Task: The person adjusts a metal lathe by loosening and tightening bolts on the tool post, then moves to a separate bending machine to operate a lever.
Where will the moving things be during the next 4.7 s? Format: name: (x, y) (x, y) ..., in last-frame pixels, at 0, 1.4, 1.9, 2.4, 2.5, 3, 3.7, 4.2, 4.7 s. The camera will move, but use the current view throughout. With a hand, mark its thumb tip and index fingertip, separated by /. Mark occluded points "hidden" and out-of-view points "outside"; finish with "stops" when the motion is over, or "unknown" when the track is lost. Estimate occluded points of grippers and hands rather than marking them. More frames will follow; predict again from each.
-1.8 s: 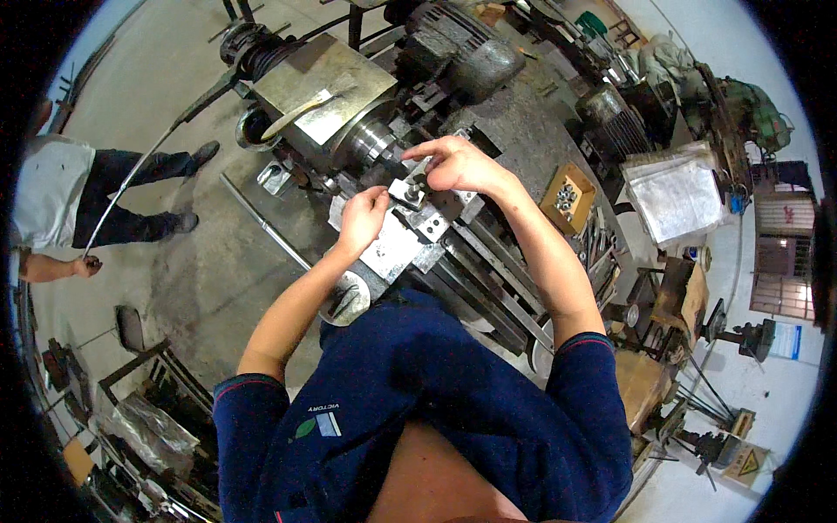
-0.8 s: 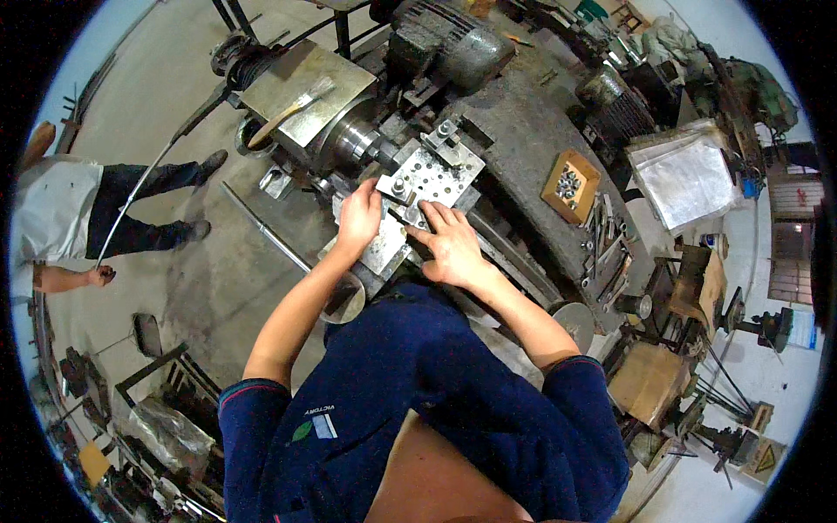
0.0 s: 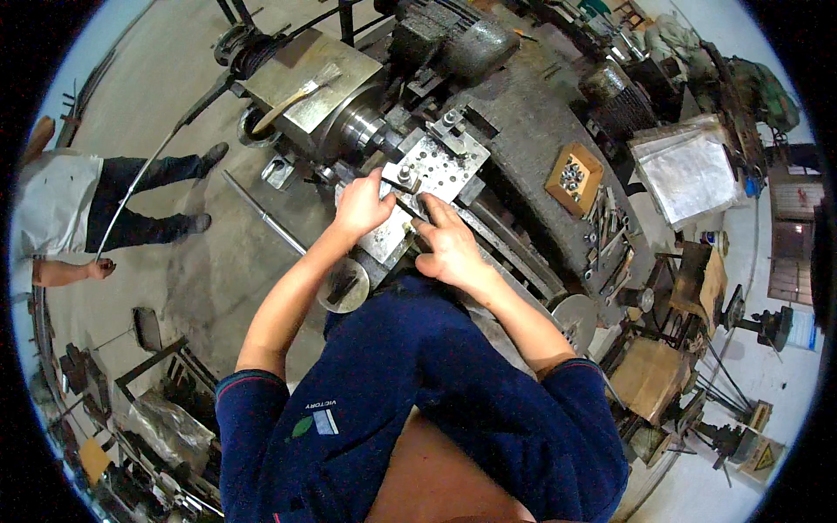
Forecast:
small steel cutting tool bit: (403, 201) (363, 277) (361, 271) (359, 194) (364, 190) (376, 185) (386, 182) stops
left hand: (390, 194)/(381, 176) (366, 296)/(359, 278) (370, 283)/(369, 268) (364, 204)/(354, 203) (371, 200)/(359, 204) (383, 197)/(370, 200) (394, 192)/(381, 193) (394, 189)/(382, 186) (394, 192)/(383, 181)
right hand: (426, 256)/(417, 221) (387, 301)/(369, 291) (407, 292)/(380, 276) (413, 206)/(400, 189) (412, 203)/(406, 191) (409, 189)/(413, 181) (401, 197)/(413, 184) stops

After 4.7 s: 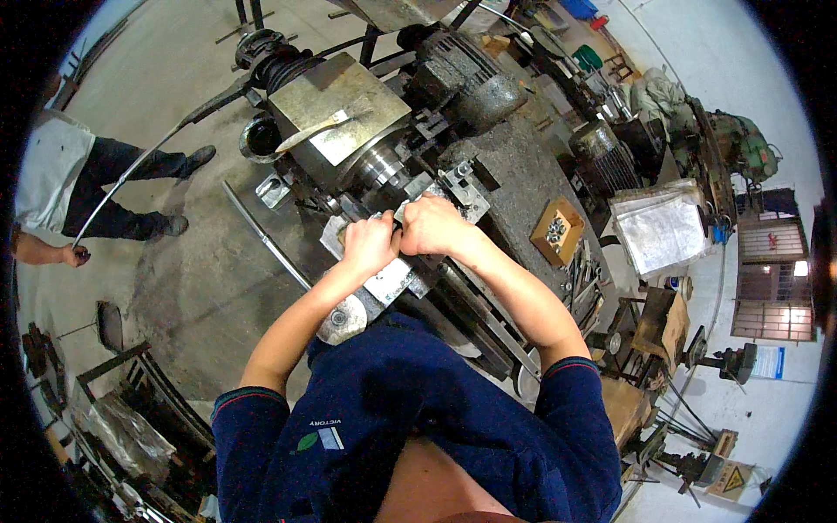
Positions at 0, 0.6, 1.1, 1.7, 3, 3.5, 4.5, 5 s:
small steel cutting tool bit: (398, 221) (398, 231) (380, 225) stops
steel lever with grey disc: (526, 378) (526, 378) (526, 378) (552, 393) (542, 412) (530, 414) (515, 420) (522, 413)
left hand: (397, 232)/(386, 219) (400, 236)/(385, 212) (300, 237)/(296, 211) (256, 216)/(250, 218) (254, 221)/(251, 216) (258, 224)/(249, 216) (249, 230)/(242, 225) (281, 189)/(283, 193)
right hand: (406, 237)/(417, 230) (475, 294)/(466, 258) (500, 379)/(505, 354) (548, 415)/(564, 400) (534, 424)/(544, 421) (518, 432)/(528, 433) (495, 438)/(498, 443) (496, 437)/(499, 440)

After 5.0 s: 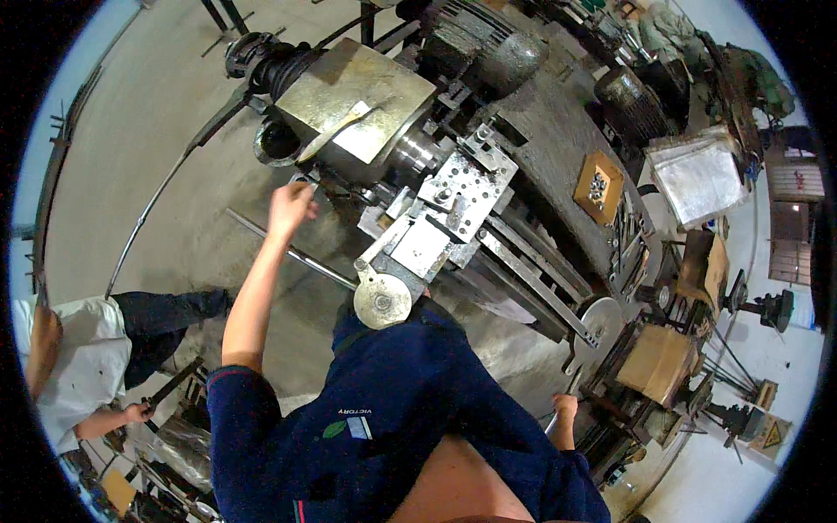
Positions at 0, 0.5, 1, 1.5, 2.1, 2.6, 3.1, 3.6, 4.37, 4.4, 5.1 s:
left hand: (309, 187)/(312, 190) (346, 181)/(348, 192) (345, 185)/(339, 191) (356, 188)/(351, 188) (262, 211)/(261, 216) (265, 232)/(258, 225) (271, 218)/(265, 209) (289, 229)/(287, 223) (402, 240)/(390, 223) (405, 236)/(391, 217) (424, 211)/(410, 190)
right hand: (553, 398)/(556, 400) (557, 391)/(560, 397) (581, 387)/(585, 391) (579, 384)/(581, 391) (565, 394)/(563, 400) (561, 403)/(564, 401) (557, 402)/(557, 403) (557, 397)/(562, 401) (544, 271)/(539, 237) (533, 266)/(527, 231) (456, 249)/(450, 216)

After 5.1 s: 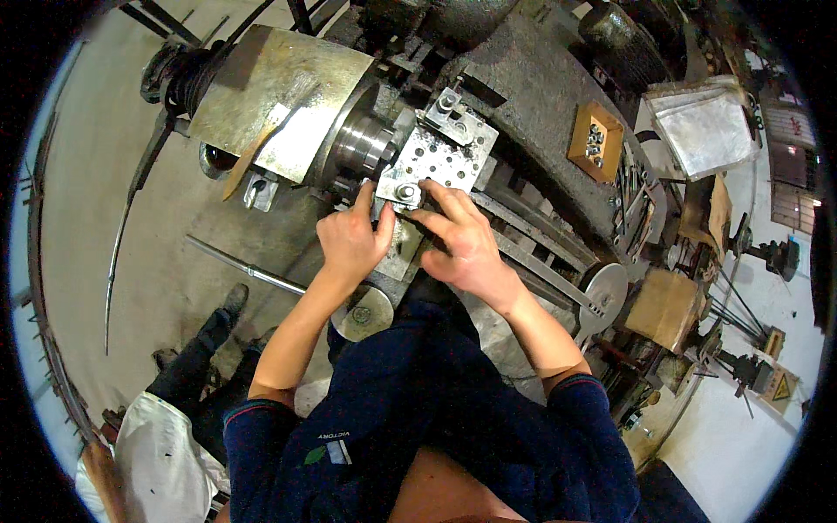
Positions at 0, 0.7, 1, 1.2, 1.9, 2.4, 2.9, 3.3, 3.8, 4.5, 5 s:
left hand: (390, 206)/(370, 183) (387, 210)/(365, 185) (247, 263)/(246, 261) (223, 258)/(236, 268) (238, 228)/(239, 230) (327, 245)/(308, 225) (393, 217)/(370, 183) (387, 215)/(372, 185) (396, 207)/(378, 187) stops
right hand: (433, 251)/(419, 213) (443, 253)/(430, 218) (490, 293)/(483, 256) (483, 308)/(477, 275) (472, 318)/(469, 286) (451, 271)/(442, 234) (430, 246)/(419, 212) (426, 243)/(415, 209) stops

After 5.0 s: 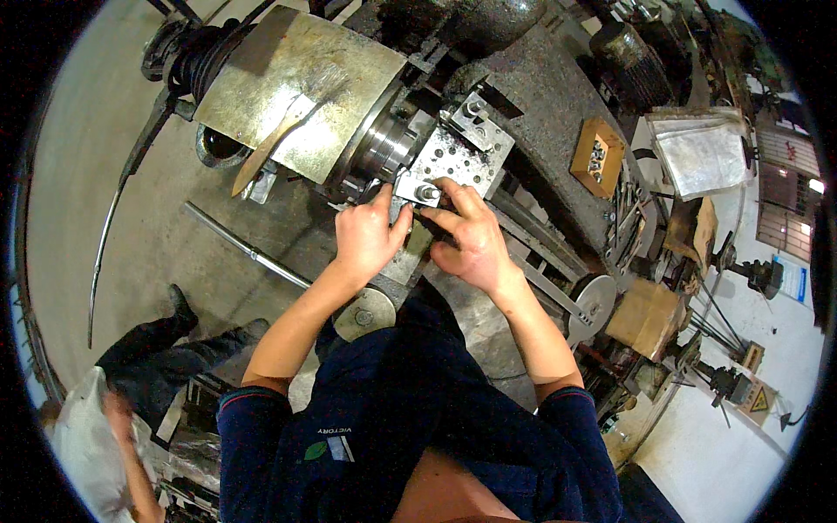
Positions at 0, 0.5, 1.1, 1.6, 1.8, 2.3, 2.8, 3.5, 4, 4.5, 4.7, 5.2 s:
left hand: (410, 207)/(388, 186) (410, 206)/(386, 184) (411, 214)/(384, 190) (411, 216)/(387, 193) (413, 216)/(387, 193) (412, 216)/(387, 193) (413, 217)/(387, 193) stops

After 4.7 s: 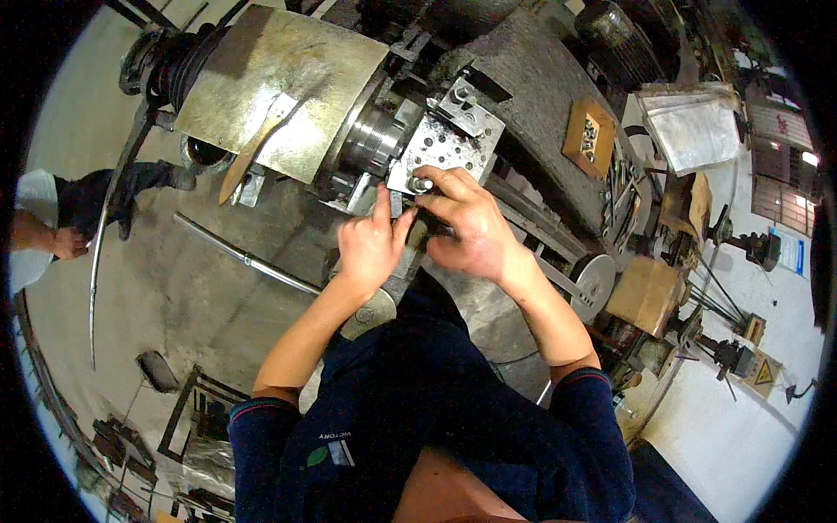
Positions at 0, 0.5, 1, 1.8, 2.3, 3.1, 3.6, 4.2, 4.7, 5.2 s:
small steel cutting tool bit: (396, 203) (397, 201) (403, 198) (425, 184) (438, 181) (419, 184) (402, 185) (405, 187) (401, 182) (412, 164)
steel lever with grey disc: (582, 311) (582, 311) (582, 311) (582, 311) (582, 311) (582, 311) (582, 311) (582, 311) (582, 311) (563, 337)
tool clamp with bolt and nut: (417, 182) (417, 181) (424, 179) (451, 171) (461, 163) (441, 179) (423, 169) (427, 165) (426, 157) (434, 134)
left hand: (412, 213)/(382, 184) (411, 213)/(381, 185) (413, 212)/(385, 182) (425, 211)/(396, 180) (434, 207)/(403, 176) (406, 214)/(392, 174) (416, 204)/(384, 172) (417, 206)/(386, 175) (403, 209)/(386, 175) (238, 195)/(236, 172)
right hand: (438, 235)/(421, 201) (441, 249)/(432, 214) (429, 247)/(413, 207) (440, 231)/(423, 189) (455, 222)/(438, 188) (414, 212)/(421, 180) (414, 225)/(412, 191) (433, 221)/(421, 191) (404, 225)/(418, 185) (535, 355)/(558, 342)

